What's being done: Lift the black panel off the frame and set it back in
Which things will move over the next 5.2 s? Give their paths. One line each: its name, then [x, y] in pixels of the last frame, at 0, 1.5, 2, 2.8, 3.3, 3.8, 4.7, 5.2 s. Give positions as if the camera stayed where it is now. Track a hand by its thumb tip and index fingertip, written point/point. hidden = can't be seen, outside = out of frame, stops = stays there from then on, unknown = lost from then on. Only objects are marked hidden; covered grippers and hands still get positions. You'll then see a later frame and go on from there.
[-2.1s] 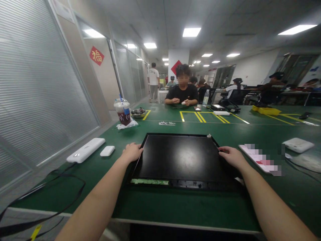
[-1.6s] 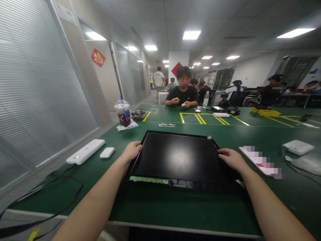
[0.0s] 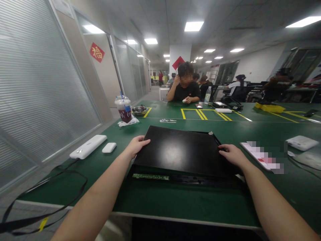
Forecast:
flat black panel: [183, 149] [204, 134] [219, 135] [243, 137] [234, 131] [193, 136] [183, 144] [182, 147]
left hand: [152, 140]/[150, 138] [146, 141]/[147, 140] [148, 144]/[149, 143] [149, 145]/[150, 144] [148, 144]/[150, 143] [141, 130]/[148, 134] [151, 140]/[146, 136] [154, 145]/[147, 135]
right hand: [220, 151]/[218, 148] [237, 139]/[241, 136] unknown

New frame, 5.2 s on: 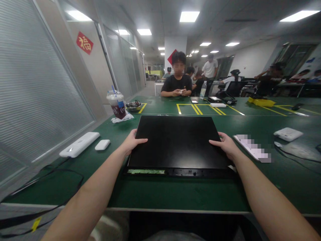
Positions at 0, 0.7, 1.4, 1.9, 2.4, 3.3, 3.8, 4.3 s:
flat black panel: [178, 141] [178, 143] [178, 146] [178, 147] [178, 147] [177, 148] [176, 147] [175, 144]
left hand: [149, 140]/[142, 131] [149, 141]/[143, 133] [149, 144]/[141, 136] [149, 146]/[143, 138] [149, 145]/[142, 138] [143, 141]/[138, 136] [139, 140]/[141, 138] unknown
right hand: [208, 142]/[213, 134] [209, 142]/[213, 135] [209, 142]/[210, 137] [209, 144]/[211, 141] stops

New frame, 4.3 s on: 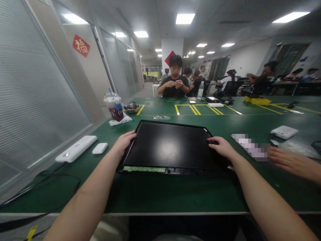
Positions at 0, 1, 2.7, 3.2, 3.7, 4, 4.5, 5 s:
flat black panel: [174, 145] [174, 144] [167, 132] [200, 121] [229, 125] [228, 125] [224, 125] [206, 129]
right hand: [209, 145]/[207, 141] [209, 144]/[207, 141] [213, 133]/[205, 127] [225, 129]/[225, 122] [228, 130]/[234, 127] [225, 131]/[230, 128] [228, 131]/[233, 128] unknown

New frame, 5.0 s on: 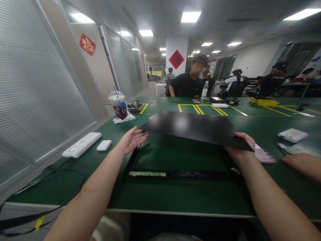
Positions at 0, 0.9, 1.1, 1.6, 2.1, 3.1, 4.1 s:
flat black panel: [211, 129] [177, 135] [178, 137] [178, 141] [178, 144] stops
left hand: [138, 128]/[143, 130] [142, 133]/[141, 125] [144, 136]/[143, 128] [146, 137]/[141, 131] [149, 140]/[144, 132] stops

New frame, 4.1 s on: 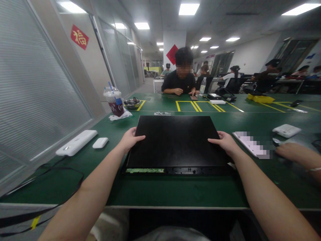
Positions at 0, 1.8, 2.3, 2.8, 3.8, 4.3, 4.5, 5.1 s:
left hand: [147, 137]/[142, 129] [146, 141]/[142, 135] [146, 141]/[142, 136] [146, 141]/[141, 135] [137, 138]/[137, 135] [138, 134]/[140, 132] unknown

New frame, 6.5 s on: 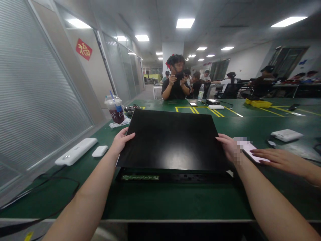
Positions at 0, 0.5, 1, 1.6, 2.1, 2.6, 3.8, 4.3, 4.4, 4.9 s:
flat black panel: [173, 140] [190, 141] [232, 128] [233, 129] [224, 129] [192, 141] [175, 145] stops
left hand: [137, 134]/[134, 128] [139, 134]/[139, 132] [143, 142]/[141, 139] [143, 145]/[143, 141] [144, 145]/[144, 141] [138, 133]/[144, 137] [144, 143]/[140, 136] [145, 144]/[140, 138] stops
right hand: [264, 164]/[253, 158] [265, 156]/[258, 156] [239, 132]/[245, 130] [240, 135]/[242, 132] [236, 134]/[240, 133] [252, 154]/[253, 148] [253, 157]/[250, 144] [252, 158]/[245, 156] stops

